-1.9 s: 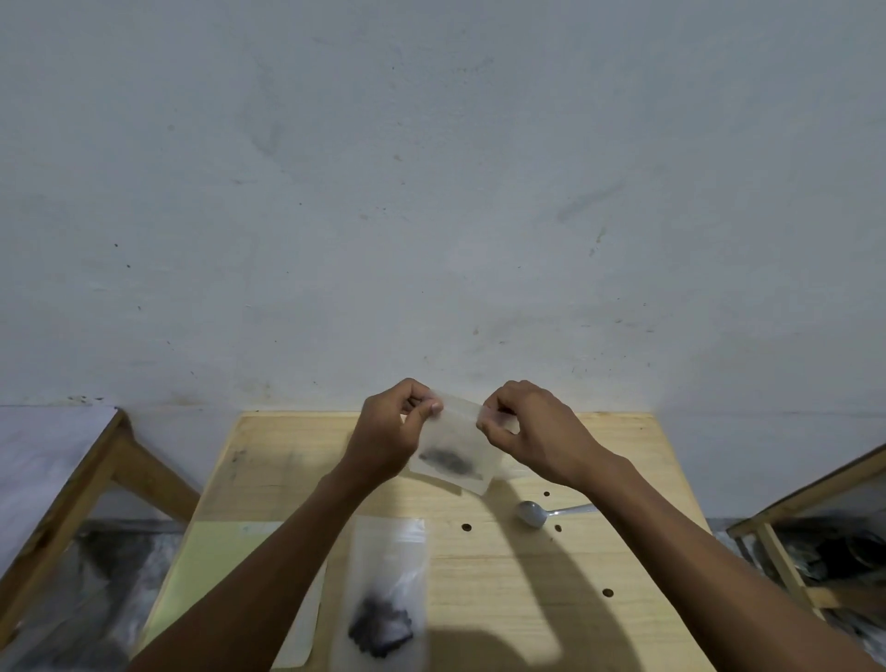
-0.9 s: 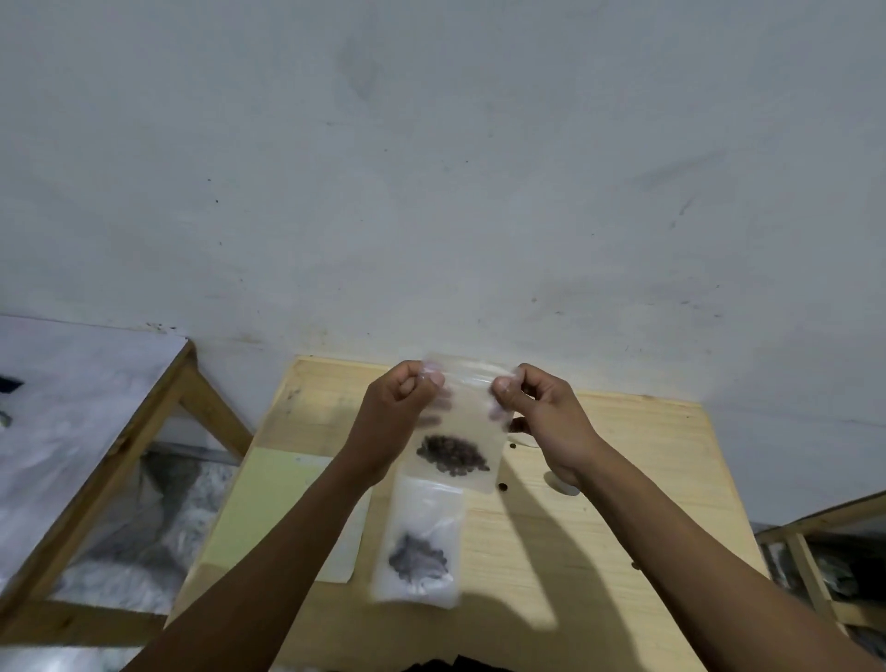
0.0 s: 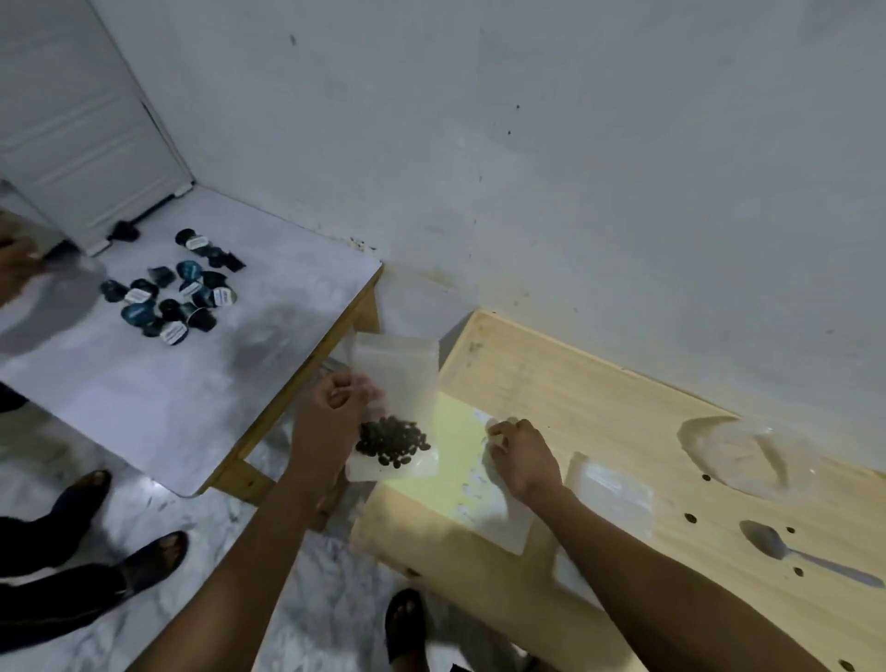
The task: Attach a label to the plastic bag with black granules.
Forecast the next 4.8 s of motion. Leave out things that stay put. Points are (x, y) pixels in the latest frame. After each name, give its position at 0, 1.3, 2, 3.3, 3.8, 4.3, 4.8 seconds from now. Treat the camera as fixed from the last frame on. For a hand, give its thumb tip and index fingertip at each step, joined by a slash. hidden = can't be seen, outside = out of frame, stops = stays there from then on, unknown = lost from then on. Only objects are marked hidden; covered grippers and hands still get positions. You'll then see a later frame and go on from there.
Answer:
clear zip bag of black granules: (393, 407) (642, 389) (660, 376) (577, 407) (562, 387) stops
small white label: (490, 431) (646, 349) (653, 337) (582, 383) (569, 367) stops
left hand: (373, 385)/(373, 387) (625, 351)/(657, 345) (667, 331)/(680, 339) (564, 409)/(556, 381) (540, 384)/(529, 365) (582, 461)/(575, 454) (576, 481)/(585, 466)
right hand: (498, 444)/(490, 441) (676, 343)/(704, 334) (684, 331)/(763, 300) (609, 429)/(616, 409) (591, 408)/(611, 384) (662, 484)/(670, 473) (648, 510)/(664, 510)

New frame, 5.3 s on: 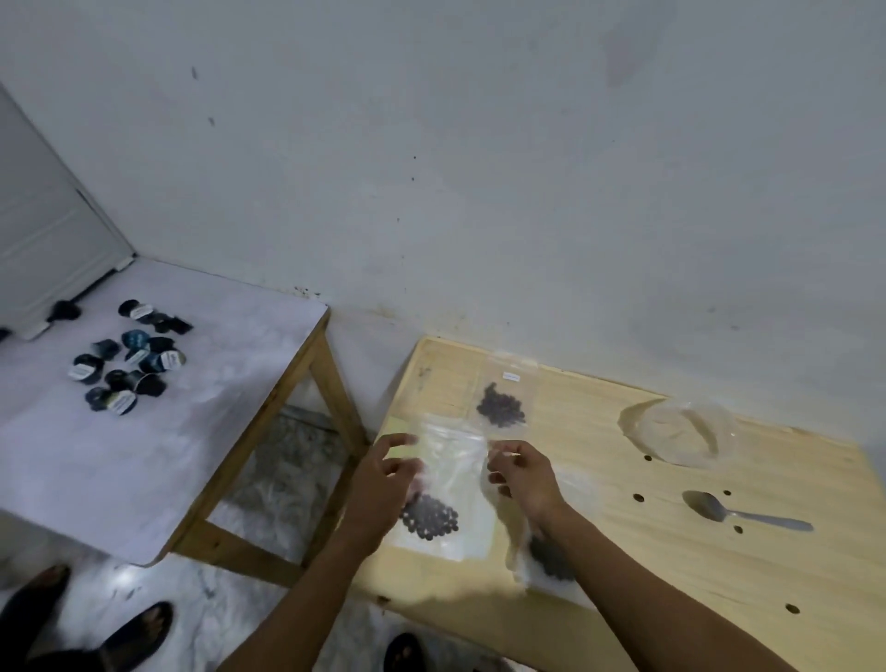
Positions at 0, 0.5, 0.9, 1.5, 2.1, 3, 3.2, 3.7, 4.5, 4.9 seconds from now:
clear zip bag of black granules: (443, 488) (367, 476) (435, 431) (524, 415) (519, 412) (521, 409) (527, 409) (508, 391) stops
clear zip bag of black granules: (559, 540) (559, 540) (559, 540) (559, 540) (559, 540) (559, 540) (559, 540) (559, 540) (561, 530) (550, 512)
small white label: hidden (444, 462) (494, 387) (530, 377) (527, 376) (523, 379) (534, 388) (513, 372) stops
left hand: (416, 464)/(419, 445) (345, 452)/(344, 436) (411, 413)/(411, 394) (511, 377)/(515, 363) (530, 366)/(528, 371) (513, 375)/(503, 372) (513, 416)/(508, 394) (486, 394)/(473, 381) (544, 494)/(537, 492) (533, 478)/(536, 448)
right hand: (494, 454)/(493, 453) (449, 472)/(445, 481) (508, 387)/(494, 385) (538, 369)/(558, 355) (536, 372)/(560, 357) (543, 423)/(538, 408) (550, 425)/(560, 406) (535, 400)/(546, 384) (597, 513)/(594, 511) (589, 487)/(593, 492)

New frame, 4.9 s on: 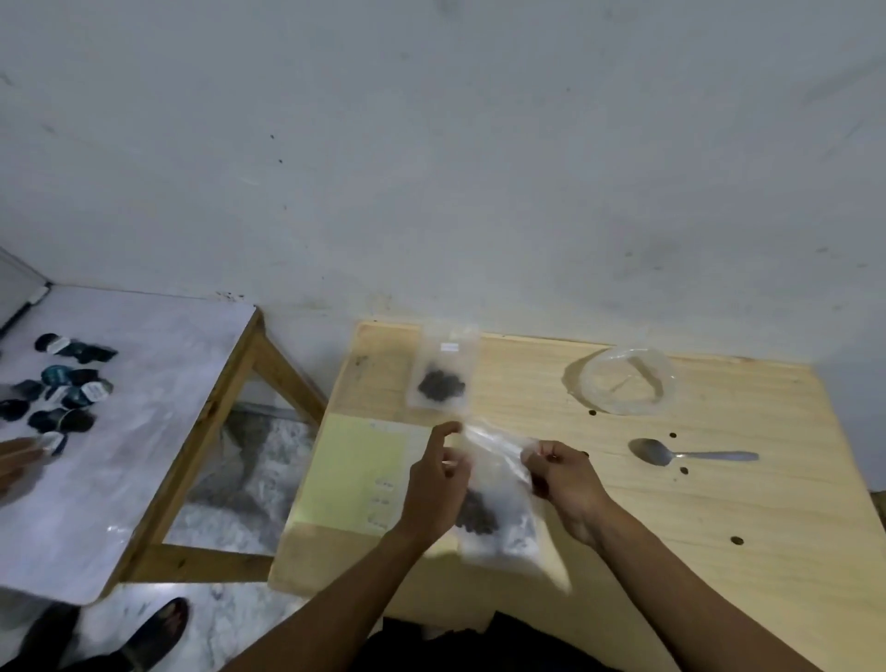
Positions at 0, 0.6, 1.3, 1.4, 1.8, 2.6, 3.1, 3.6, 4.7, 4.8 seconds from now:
clear zip bag of black granules: (485, 488) (322, 451) (355, 416) (371, 408) (393, 402) (387, 407) (413, 403) (427, 377) (444, 368) (444, 368)
small white label: hidden (390, 464) (404, 377) (393, 371) (404, 365) (388, 366) (413, 369) (428, 346) (446, 342) (446, 342)
left hand: (465, 456)/(464, 426) (288, 428)/(283, 400) (332, 388)/(324, 356) (347, 380)/(341, 346) (370, 376)/(366, 336) (370, 362)/(361, 376) (400, 361)/(391, 377) (407, 346)/(401, 345) (434, 413)/(437, 405) (455, 442)/(456, 438)
right hand: (522, 456)/(525, 461) (386, 470)/(385, 476) (410, 376)/(399, 378) (402, 369)/(387, 368) (408, 362)/(403, 357) (386, 367)/(392, 376) (415, 367)/(422, 382) (452, 405)/(451, 392) (535, 434)/(550, 416) (544, 460)/(560, 446)

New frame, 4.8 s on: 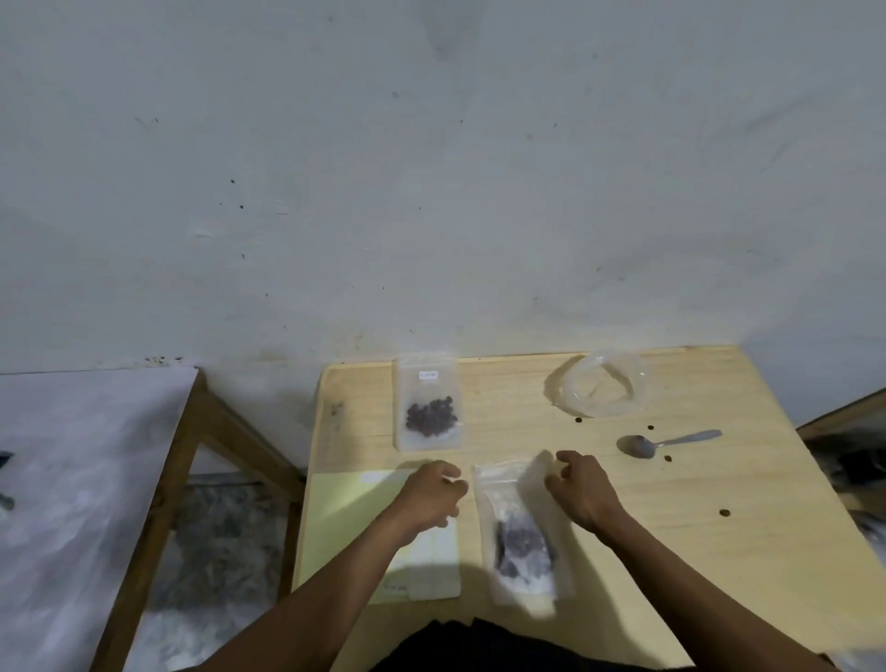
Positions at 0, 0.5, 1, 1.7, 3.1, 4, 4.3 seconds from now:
clear zip bag of black granules: (522, 533) (511, 520) (380, 499) (315, 515) (397, 452) (412, 428) (436, 411)
small white label: hidden hidden hidden (397, 506) (395, 420) (408, 395) (437, 381)
left hand: (464, 480)/(460, 474) (483, 508)/(478, 493) (344, 502)/(335, 487) (269, 516)/(262, 502) (394, 425)/(374, 408) (397, 395)/(375, 380) (426, 432)/(402, 407)
right hand: (552, 479)/(560, 460) (544, 498)/(552, 502) (444, 493)/(441, 502) (406, 508)/(404, 517) (391, 424)/(438, 389) (455, 456)/(448, 448) (471, 433)/(469, 412)

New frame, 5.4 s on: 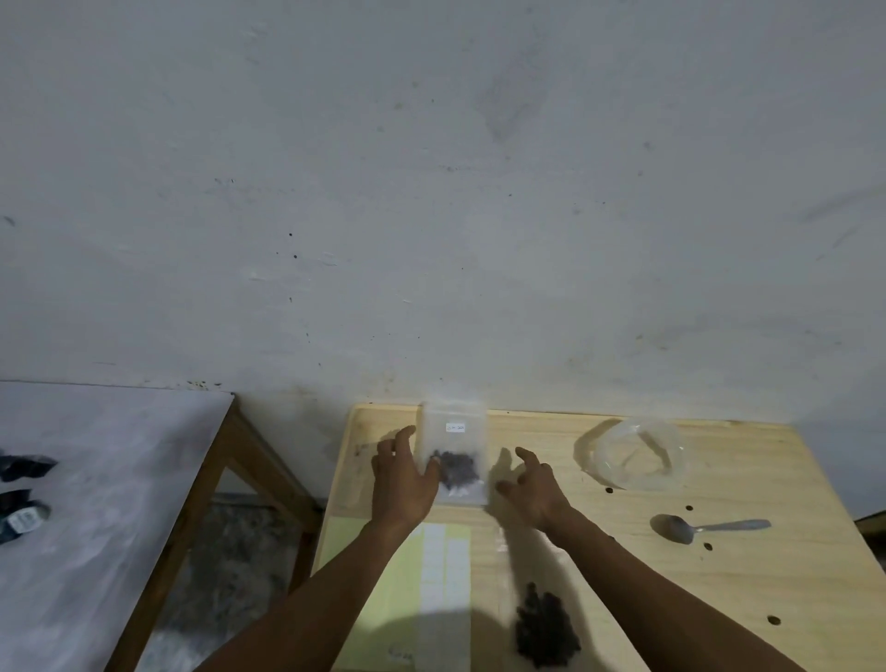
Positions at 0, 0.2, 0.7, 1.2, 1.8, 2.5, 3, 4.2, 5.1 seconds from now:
clear zip bag of black granules: (544, 610) (544, 610) (544, 614) (494, 579) (327, 598) (350, 575) (424, 544) (411, 547) (469, 497)
small white label: (401, 653) (401, 653) hidden hidden (398, 637) (420, 520) (423, 486) (413, 503) (468, 459)
left hand: (435, 459)/(415, 430) (469, 498)/(464, 489) (529, 576)/(499, 539) (462, 539)/(468, 516) (290, 587)/(290, 563) (321, 547)/(319, 523) (397, 507)/(401, 478) (400, 501)/(409, 503) (448, 502)/(431, 469)
right hand: (498, 485)/(519, 452) (541, 516)/(559, 482) (571, 578)/(579, 561) (522, 529)/(530, 546) (398, 645)/(391, 629) (432, 524)/(420, 527) (428, 488)/(427, 486) (416, 513)/(424, 500) (503, 512)/(506, 483)

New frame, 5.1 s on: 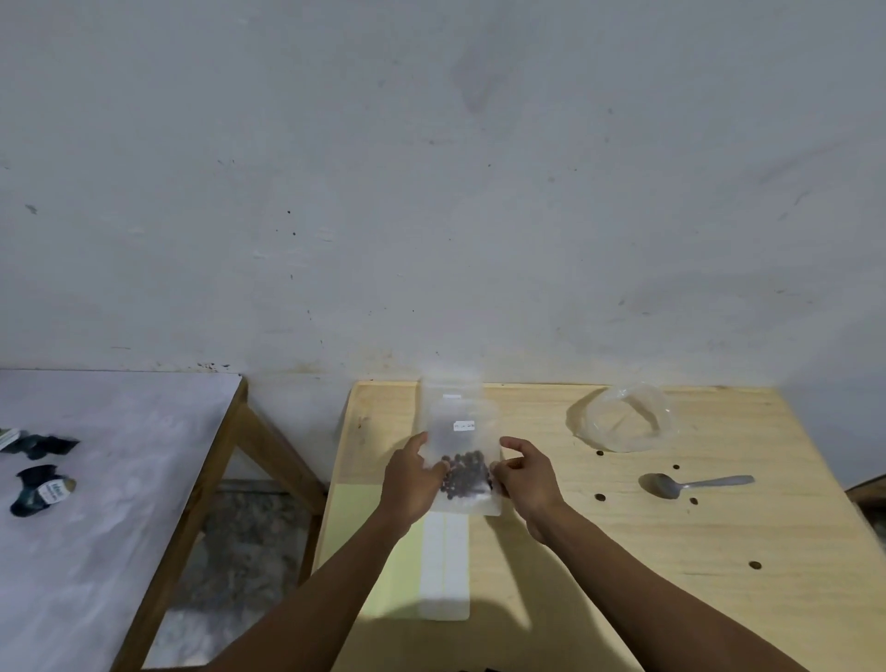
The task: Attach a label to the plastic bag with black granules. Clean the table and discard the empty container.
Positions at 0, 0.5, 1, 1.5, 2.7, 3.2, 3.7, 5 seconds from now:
clear zip bag of black granules: (465, 459) (453, 421) stops
small white label: (464, 425) (453, 396) stops
left hand: (445, 463)/(429, 434) (456, 431)/(421, 401) (449, 428)/(408, 396) (571, 519)/(557, 455) (568, 555)/(544, 473) stops
right hand: (497, 470)/(500, 446) (464, 435)/(486, 406) (485, 440)/(494, 408) (584, 483)/(587, 447) (719, 538)/(713, 534) (761, 570)/(750, 566) (712, 505)/(694, 498) (686, 466)/(678, 473)

